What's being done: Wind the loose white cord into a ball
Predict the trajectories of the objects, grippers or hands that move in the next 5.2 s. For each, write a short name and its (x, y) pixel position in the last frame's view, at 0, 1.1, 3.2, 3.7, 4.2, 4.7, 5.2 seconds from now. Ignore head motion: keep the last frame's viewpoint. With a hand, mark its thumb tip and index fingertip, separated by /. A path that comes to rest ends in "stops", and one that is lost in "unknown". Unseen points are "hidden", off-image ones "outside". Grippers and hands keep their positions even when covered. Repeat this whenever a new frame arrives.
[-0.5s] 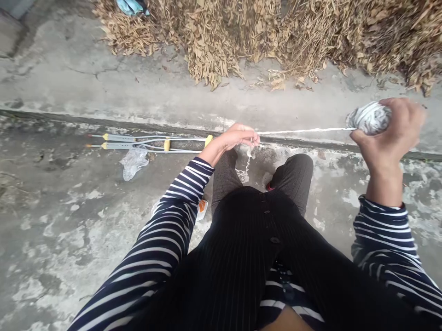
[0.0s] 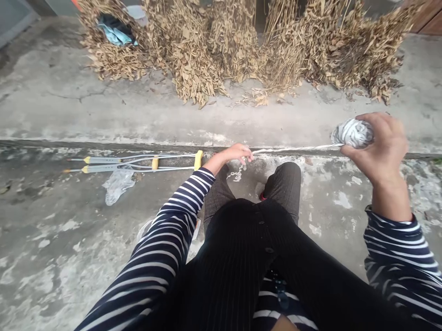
ball of white cord: (354, 133) (297, 91) hidden hidden hidden (289, 70) (318, 52)
loose white cord: (250, 154) (270, 144) (256, 159) (292, 61) (261, 155) (269, 120) (267, 138)
left hand: (254, 157)/(253, 160) (291, 117)/(285, 132) (264, 158)/(260, 167) (287, 19)/(320, 74) (261, 161)/(262, 157) (283, 94)/(284, 108) (276, 126)/(274, 135)
right hand: (343, 145)/(356, 119) (287, 118)/(295, 87) unknown

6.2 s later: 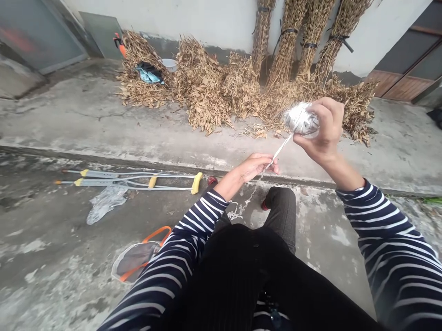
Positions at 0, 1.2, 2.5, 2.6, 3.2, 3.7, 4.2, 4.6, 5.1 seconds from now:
ball of white cord: (302, 119) (299, 123) (297, 130) (297, 130) (278, 158) (268, 188) (269, 192) (275, 190) (290, 172)
loose white cord: (266, 169) (269, 177) (266, 174) (266, 175) (256, 179) (252, 169) (246, 193) (256, 189) (251, 184)
left hand: (275, 163)/(275, 165) (277, 172)/(274, 176) (279, 160)/(278, 164) (277, 166)/(275, 170) (261, 172)/(260, 177) (257, 158)/(257, 162) (253, 174)/(254, 178) (265, 189)/(266, 186) (257, 178)/(257, 182)
right hand: (295, 128)/(305, 107) (292, 134)/(298, 115) (291, 141)/(300, 121) (291, 142)/(299, 122) (277, 167)/(276, 154) (271, 197)/(266, 176) (273, 201)/(268, 179) (279, 195)/(273, 176) (296, 173)/(286, 159)

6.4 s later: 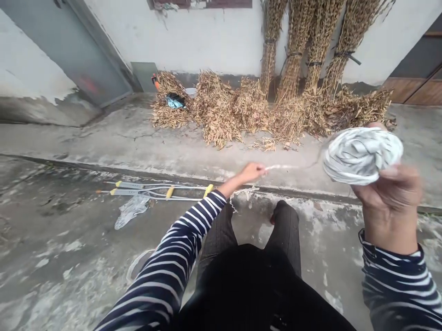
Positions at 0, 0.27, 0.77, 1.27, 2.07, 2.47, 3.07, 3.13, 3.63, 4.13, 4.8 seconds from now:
ball of white cord: (361, 155) (318, 160) (316, 109) (302, 166) (291, 206) (291, 214) (285, 215) (283, 216) (274, 211) (294, 197) hidden
loose white cord: (267, 169) (251, 194) (262, 198) (264, 197) (260, 202) (260, 213) (246, 199) (246, 198) (245, 206) (256, 209) (246, 212)
left hand: (266, 169)/(264, 174) (254, 197)/(252, 201) (261, 204)/(259, 209) (255, 201)/(257, 197) (271, 194)/(270, 197) (266, 211)/(264, 216) (252, 191)/(250, 198) (252, 187)/(249, 195) (265, 194)/(257, 203) (260, 208)/(259, 216) (249, 218)/(245, 222)
right hand: (366, 167)/(369, 128) (329, 168)/(319, 140) (320, 125)/(313, 96) unknown

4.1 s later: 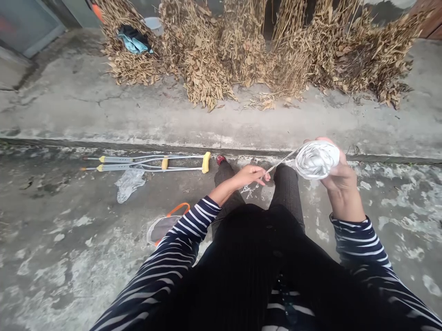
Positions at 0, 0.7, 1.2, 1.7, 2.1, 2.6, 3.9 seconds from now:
ball of white cord: (317, 159) hidden hidden outside (310, 128) (305, 149) (311, 144)
loose white cord: (265, 174) (252, 177) (318, 51) (260, 177) (264, 172) (263, 156) (268, 174)
left hand: (271, 172)/(268, 180) (256, 182)/(252, 186) (267, 11)/(295, 40) (262, 182)/(261, 186) (271, 148)/(274, 138) (278, 134)/(280, 140) (285, 153)/(289, 139)

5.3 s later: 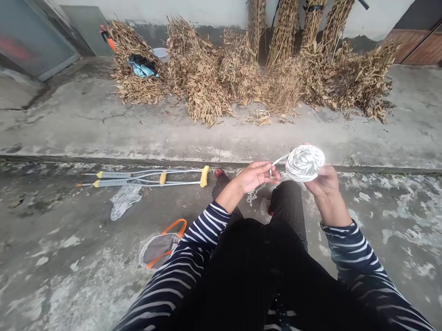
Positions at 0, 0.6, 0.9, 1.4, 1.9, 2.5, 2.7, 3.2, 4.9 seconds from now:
ball of white cord: (305, 163) (301, 167) (304, 169) (304, 149) (283, 159) (290, 151) (291, 143) (281, 134) (278, 129)
loose white cord: (270, 171) (263, 179) (261, 175) (269, 176) (281, 195) (263, 189) (265, 182) (276, 155) (247, 190)
left hand: (275, 165)/(274, 174) (274, 168)/(276, 169) (273, 162)/(275, 163) (274, 175)/(270, 180) (282, 195)/(275, 203) (269, 184)/(269, 191) (273, 180)/(275, 180) (285, 146)/(285, 149) (280, 154)/(277, 153)
right hand: (312, 168)/(302, 146) (308, 171)/(296, 149) (310, 175)/(299, 151) (308, 155)/(308, 131) (279, 168)/(278, 151) (285, 161)/(285, 145) (289, 155)/(288, 135) (278, 150)/(278, 127) (276, 148)/(281, 110)

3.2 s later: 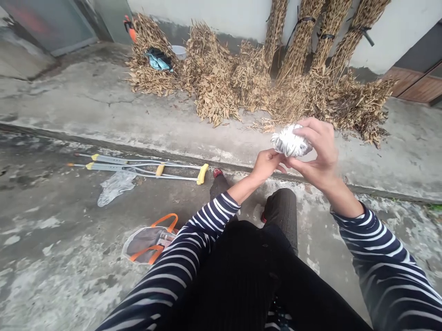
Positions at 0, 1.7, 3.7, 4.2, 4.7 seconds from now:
ball of white cord: (291, 141) (292, 135) (310, 130) (338, 108) (391, 65)
loose white cord: (280, 161) (248, 191) (257, 184) (265, 161) (272, 178)
left hand: (290, 153)/(289, 157) (284, 161)/(281, 159) (262, 188)/(257, 189) (272, 154)/(269, 157) (271, 181)/(271, 180)
right hand: (286, 156)/(289, 134) (288, 152)/(296, 119) (307, 128)/(305, 122) unknown

